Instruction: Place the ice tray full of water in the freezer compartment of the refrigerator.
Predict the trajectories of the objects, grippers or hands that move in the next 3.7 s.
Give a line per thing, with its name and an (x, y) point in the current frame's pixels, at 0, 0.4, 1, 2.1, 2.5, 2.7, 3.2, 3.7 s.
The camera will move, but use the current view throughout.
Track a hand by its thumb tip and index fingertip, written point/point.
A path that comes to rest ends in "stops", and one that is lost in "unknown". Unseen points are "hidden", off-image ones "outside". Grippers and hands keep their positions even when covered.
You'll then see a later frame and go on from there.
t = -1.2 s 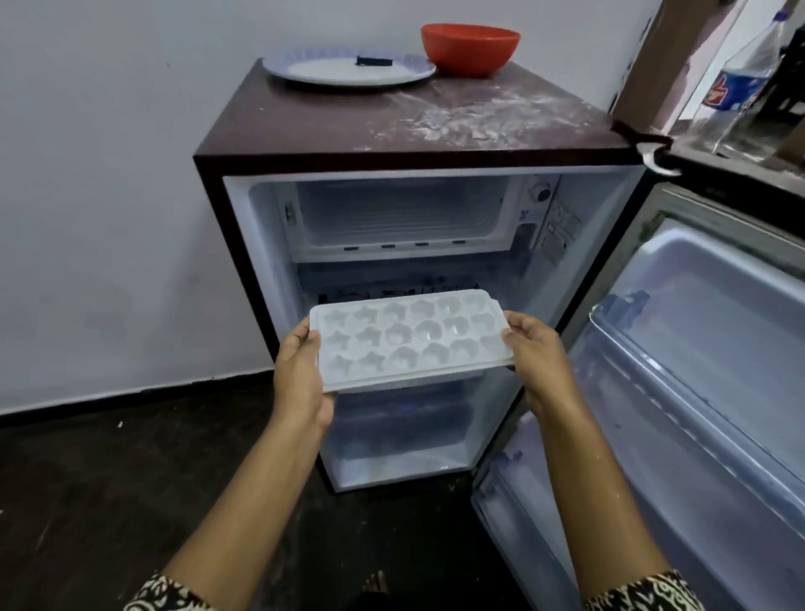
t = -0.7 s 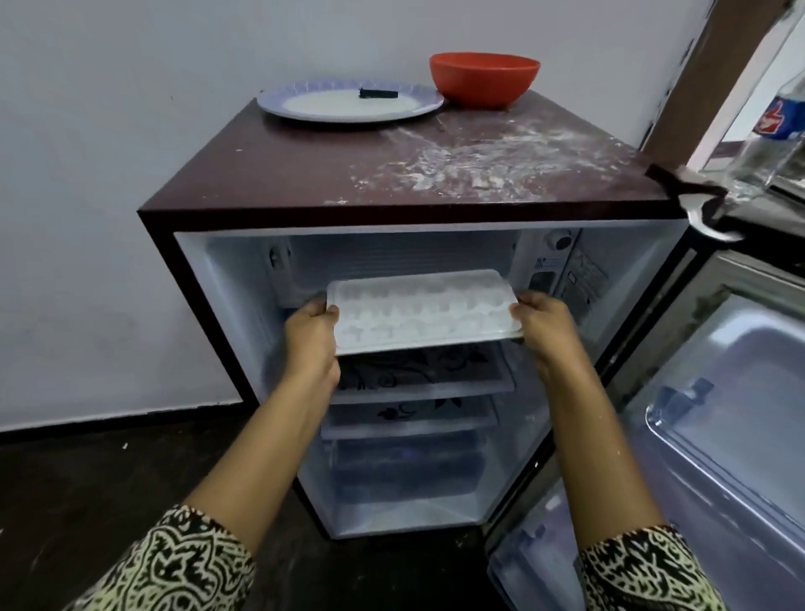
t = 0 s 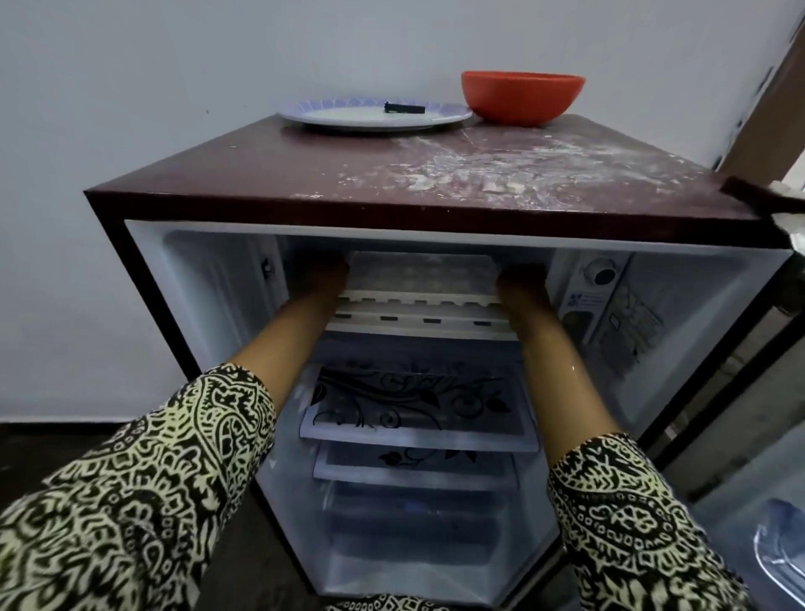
maroon refrigerator door: (761, 517) (761, 517) (761, 517) outside outside hidden outside (454, 415)
left hand: (346, 256)/(341, 265) (346, 252)/(344, 256) (380, 280)/(346, 253) outside unknown
right hand: (505, 280)/(501, 282) (503, 268)/(496, 280) (478, 271)/(491, 256) unknown

